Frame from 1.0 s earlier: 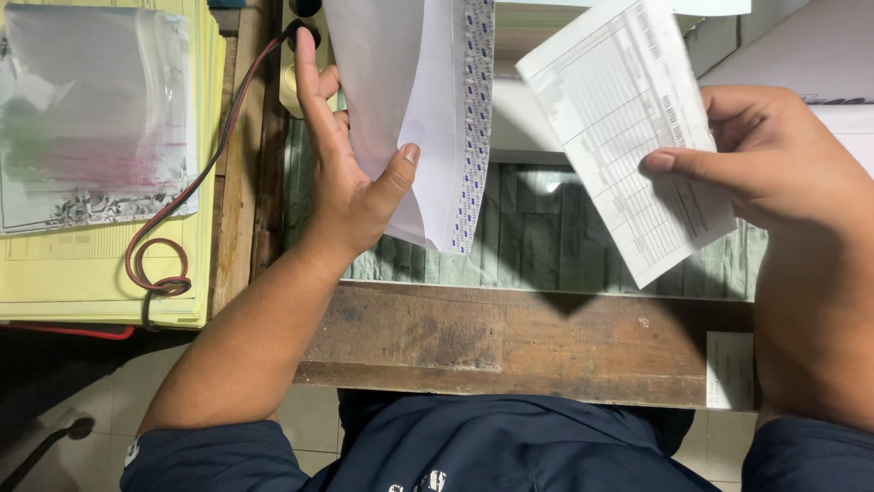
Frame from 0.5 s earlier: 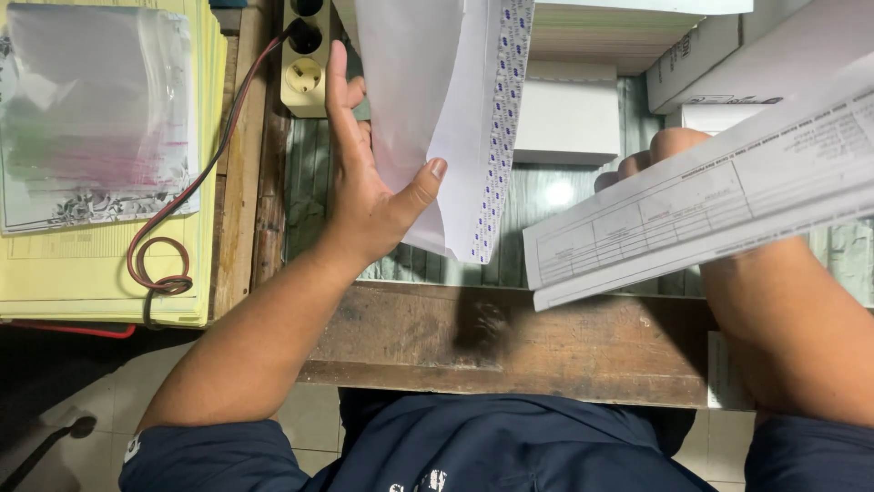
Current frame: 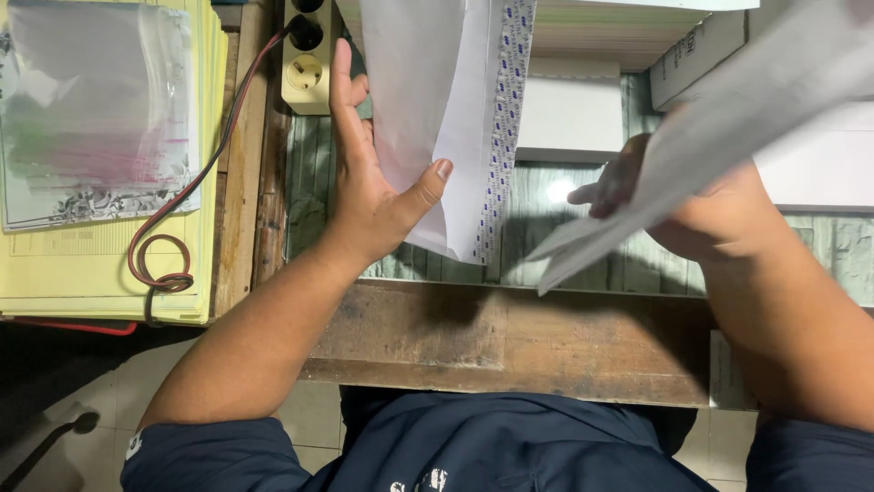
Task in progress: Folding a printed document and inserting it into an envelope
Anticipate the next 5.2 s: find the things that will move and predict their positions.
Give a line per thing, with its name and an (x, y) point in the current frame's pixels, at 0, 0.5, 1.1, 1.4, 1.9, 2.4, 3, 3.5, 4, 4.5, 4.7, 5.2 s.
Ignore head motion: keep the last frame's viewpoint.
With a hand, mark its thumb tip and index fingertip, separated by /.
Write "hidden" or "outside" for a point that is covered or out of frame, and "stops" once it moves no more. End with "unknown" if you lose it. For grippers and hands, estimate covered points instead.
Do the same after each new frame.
white envelope with patterned flap: (437, 116) (454, 131) (461, 137) (463, 138) (471, 142) (502, 156) (492, 170) (490, 173) (507, 180) (493, 171) (500, 188) (503, 198)
folded printed document: (710, 150) (621, 143) (583, 163) (579, 161) (570, 166) (585, 175) (577, 188) (575, 190) (573, 198) (555, 184) hidden hidden
left hand: (446, 165)/(333, 55) (467, 178)/(359, 68) (483, 193)/(374, 80) (487, 197)/(379, 85) (496, 208)/(389, 91) (468, 194)/(419, 106) (431, 174)/(417, 114) (432, 175)/(415, 115) (447, 184)/(432, 122) (450, 181)/(433, 120) (467, 194)/(450, 129) (488, 212)/(449, 132)
right hand: (651, 201)/(649, 162) (582, 177)/(587, 145) (565, 189)/(576, 143) (562, 186)/(571, 146) (555, 193)/(558, 173) (547, 201)/(541, 200) (567, 185)/(545, 169) (584, 168)/(552, 163) (556, 202)/(527, 185) (559, 212)/(529, 165) (546, 223)/(513, 186) (540, 229)/(505, 192)

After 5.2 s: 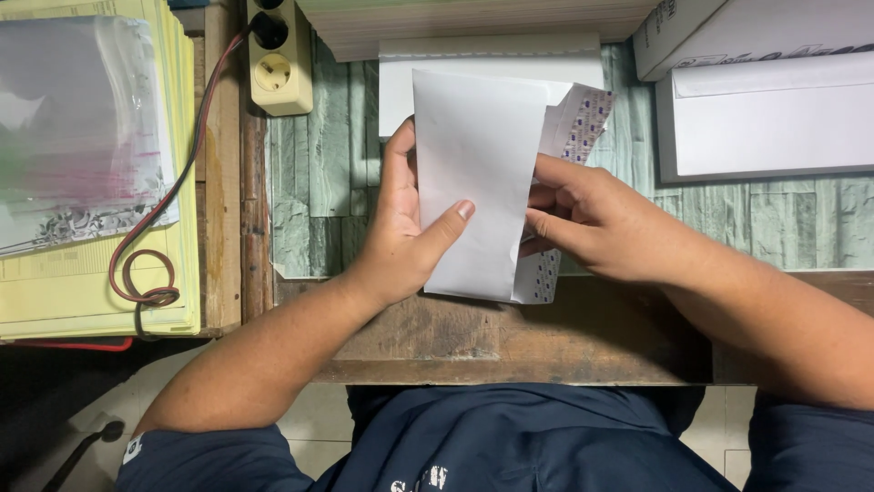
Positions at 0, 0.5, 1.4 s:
white envelope with patterned flap: (481, 187) (451, 151) (549, 249)
left hand: (466, 203)/(420, 123) (444, 173)/(427, 134) (442, 211)/(469, 153)
right hand: (520, 218)/(482, 182) (554, 162)/(563, 149) (585, 218)/(527, 135)

